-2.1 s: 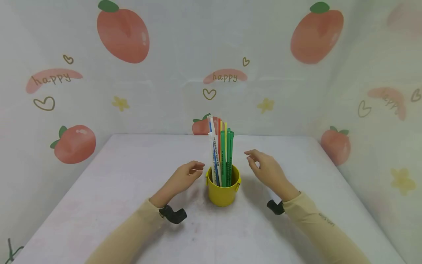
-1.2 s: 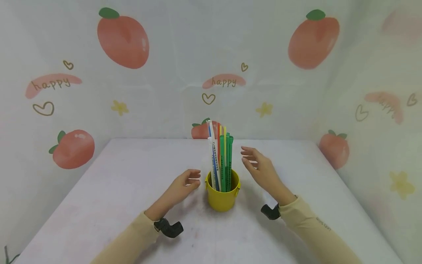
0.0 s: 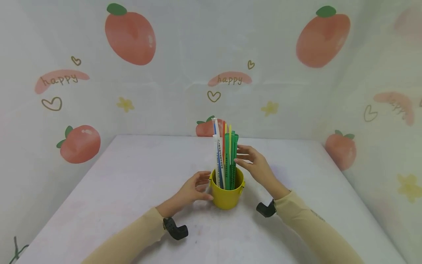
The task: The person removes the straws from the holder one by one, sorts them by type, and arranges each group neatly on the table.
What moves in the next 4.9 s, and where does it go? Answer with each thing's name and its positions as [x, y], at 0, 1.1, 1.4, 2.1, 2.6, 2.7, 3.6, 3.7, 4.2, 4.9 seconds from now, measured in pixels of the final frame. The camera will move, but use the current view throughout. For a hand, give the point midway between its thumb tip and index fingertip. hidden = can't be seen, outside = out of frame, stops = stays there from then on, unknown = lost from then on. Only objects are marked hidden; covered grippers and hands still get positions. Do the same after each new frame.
green wrapped straw: [235, 161] [235, 161] [236, 161] [236, 161] [236, 161] [236, 161] [236, 161] [237, 160] [244, 150] [264, 130]
left hand: [211, 185] [215, 191] stops

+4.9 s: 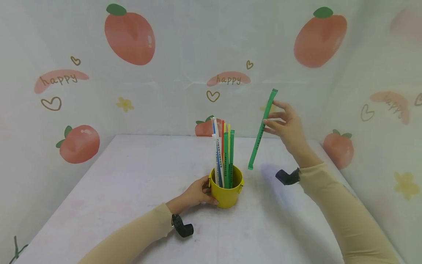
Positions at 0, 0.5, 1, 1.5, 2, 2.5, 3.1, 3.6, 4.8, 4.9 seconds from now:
green wrapped straw: [262, 129] [256, 151] [250, 166] [246, 177] [244, 179] stops
right hand: [266, 111] [257, 132] [249, 148] [243, 160] [242, 163] [243, 164] stops

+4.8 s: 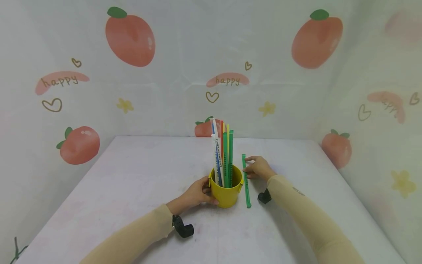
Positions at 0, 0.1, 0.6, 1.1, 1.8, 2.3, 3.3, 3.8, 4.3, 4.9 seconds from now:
green wrapped straw: [231, 159] [231, 159] [231, 159] [231, 159] [231, 159] [231, 159] [231, 159] [233, 158] [238, 154] [249, 143]
right hand: [244, 166] [244, 166] [244, 165] [244, 151] [238, 139] [231, 151] [229, 156] [231, 153] [236, 147] [250, 132]

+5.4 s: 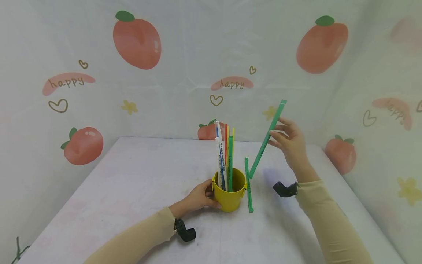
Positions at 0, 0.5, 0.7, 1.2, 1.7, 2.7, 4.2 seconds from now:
green wrapped straw: [267, 139] [266, 147] [264, 154] [260, 166] [258, 176] [255, 184] [254, 185]
right hand: [272, 126] [270, 133] [267, 137] [262, 150] [257, 159] [253, 169] [252, 171]

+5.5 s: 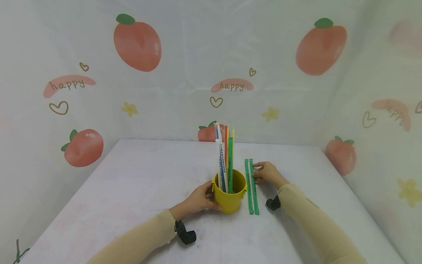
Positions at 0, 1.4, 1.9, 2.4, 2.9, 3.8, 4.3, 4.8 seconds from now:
right hand: [252, 172] [244, 148] [237, 152] [231, 158] [229, 163] stops

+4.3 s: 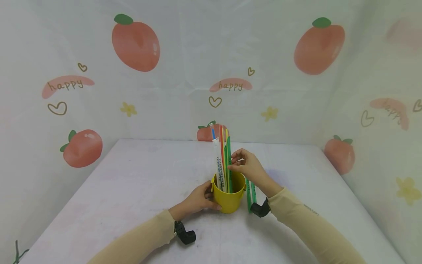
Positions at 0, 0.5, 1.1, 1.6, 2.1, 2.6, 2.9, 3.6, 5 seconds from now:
green wrapped straw: [229, 165] [232, 165] [235, 163] [238, 160] [242, 157] [250, 151] [258, 145] [266, 150] [262, 181]
right hand: [228, 164] [230, 164] [232, 162] [236, 157] [241, 150] [252, 138] [263, 129] [271, 133] [260, 165]

